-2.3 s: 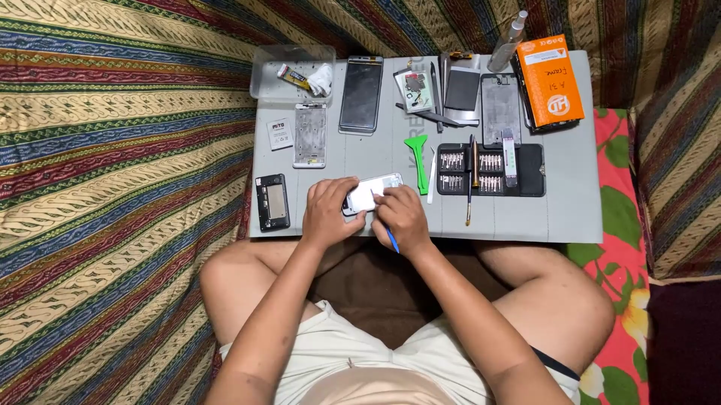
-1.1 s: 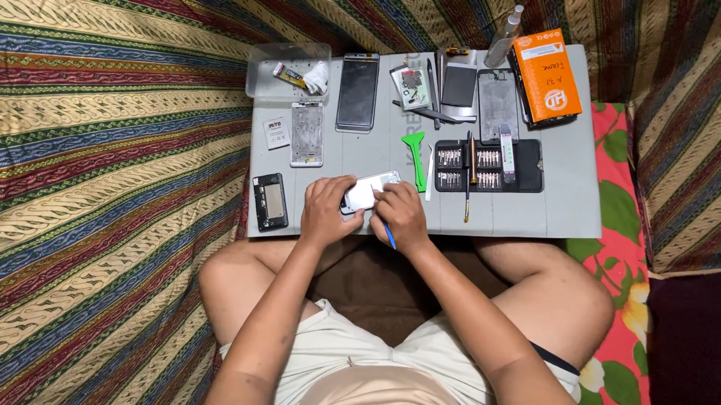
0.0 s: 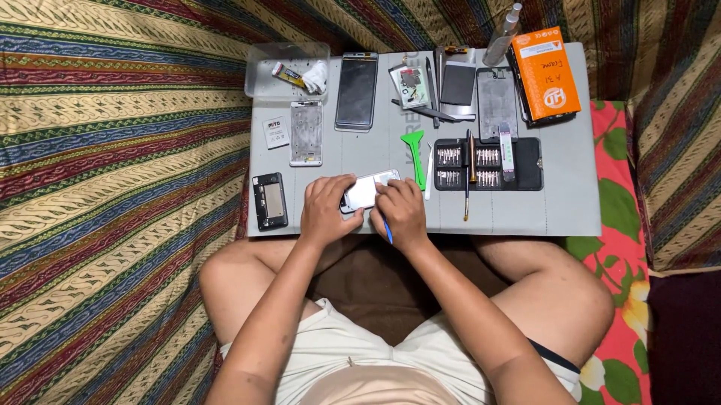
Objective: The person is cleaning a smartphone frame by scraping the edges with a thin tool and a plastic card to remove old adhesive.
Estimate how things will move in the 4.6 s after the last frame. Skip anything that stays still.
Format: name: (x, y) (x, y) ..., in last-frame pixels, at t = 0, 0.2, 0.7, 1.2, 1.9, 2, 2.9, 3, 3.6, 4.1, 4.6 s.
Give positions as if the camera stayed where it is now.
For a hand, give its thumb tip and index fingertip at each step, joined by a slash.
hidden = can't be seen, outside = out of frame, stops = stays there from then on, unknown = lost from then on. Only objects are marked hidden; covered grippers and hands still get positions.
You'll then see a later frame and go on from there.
right hand: (375, 200)/(376, 199) (371, 206)/(370, 204) (378, 202)/(378, 202) (373, 203)/(372, 201) (375, 201)/(376, 200) (375, 205)/(376, 205) (369, 207)/(371, 202) (371, 215)/(371, 201) (382, 208)/(378, 200) stops

